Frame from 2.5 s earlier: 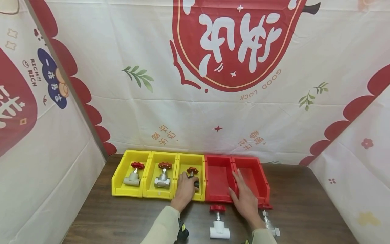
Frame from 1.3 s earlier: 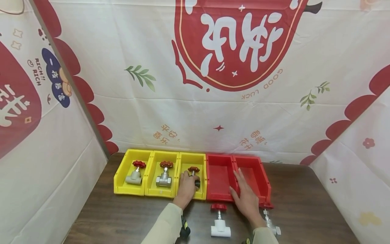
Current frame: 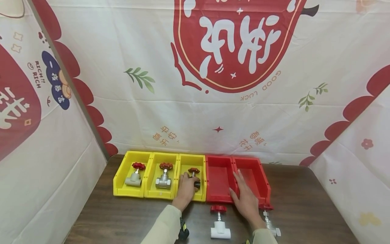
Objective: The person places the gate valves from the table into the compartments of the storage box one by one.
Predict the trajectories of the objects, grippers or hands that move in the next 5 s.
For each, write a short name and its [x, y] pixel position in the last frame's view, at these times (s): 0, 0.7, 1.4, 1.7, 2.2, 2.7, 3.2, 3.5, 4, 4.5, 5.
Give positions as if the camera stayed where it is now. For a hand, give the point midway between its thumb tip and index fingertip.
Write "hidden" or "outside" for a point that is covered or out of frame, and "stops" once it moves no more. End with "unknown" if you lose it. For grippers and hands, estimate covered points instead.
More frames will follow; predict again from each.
left hand: [205, 184] [205, 181] [189, 179] [188, 181] stops
right hand: [237, 182] [237, 181] [237, 181] [237, 182] [236, 181] [237, 182] [241, 187] [239, 193] [235, 206] [227, 219] [219, 228]

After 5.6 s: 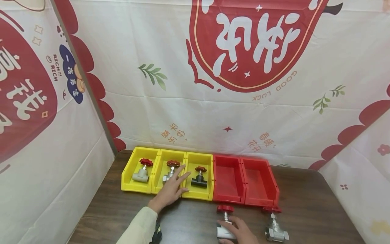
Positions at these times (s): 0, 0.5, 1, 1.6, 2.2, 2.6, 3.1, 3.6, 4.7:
white gate valve with red handwheel: [226, 224] [226, 224] [226, 224] [226, 223] [229, 216] [230, 206] [233, 194] [231, 188] [227, 180]
right hand: [223, 233] [221, 233] [222, 233] [223, 234] [225, 225] [227, 214] [231, 202] [230, 196] [226, 188]

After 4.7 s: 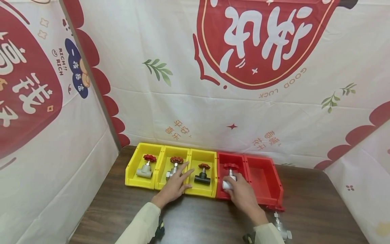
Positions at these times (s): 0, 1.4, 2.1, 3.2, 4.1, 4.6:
right hand: [229, 186] [227, 178] [228, 178] [227, 181] [230, 189] [236, 200]

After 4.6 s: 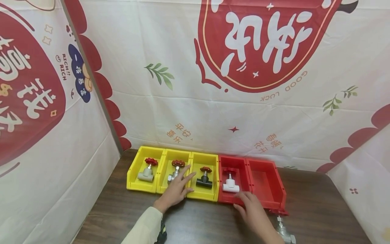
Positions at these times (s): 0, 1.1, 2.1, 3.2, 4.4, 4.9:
right hand: [238, 203] [269, 225] [278, 233] [276, 238] [277, 237] unknown

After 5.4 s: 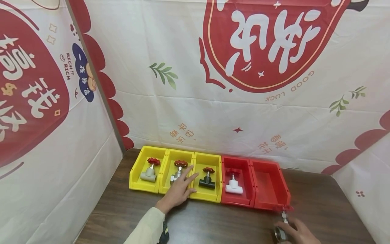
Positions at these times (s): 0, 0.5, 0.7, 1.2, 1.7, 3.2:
silver metal gate valve with red handwheel: [285, 224] [281, 213] [279, 209] [276, 196] [272, 187] [265, 187]
right hand: [282, 229] [278, 225] [277, 221] [274, 205] [272, 197] [265, 194]

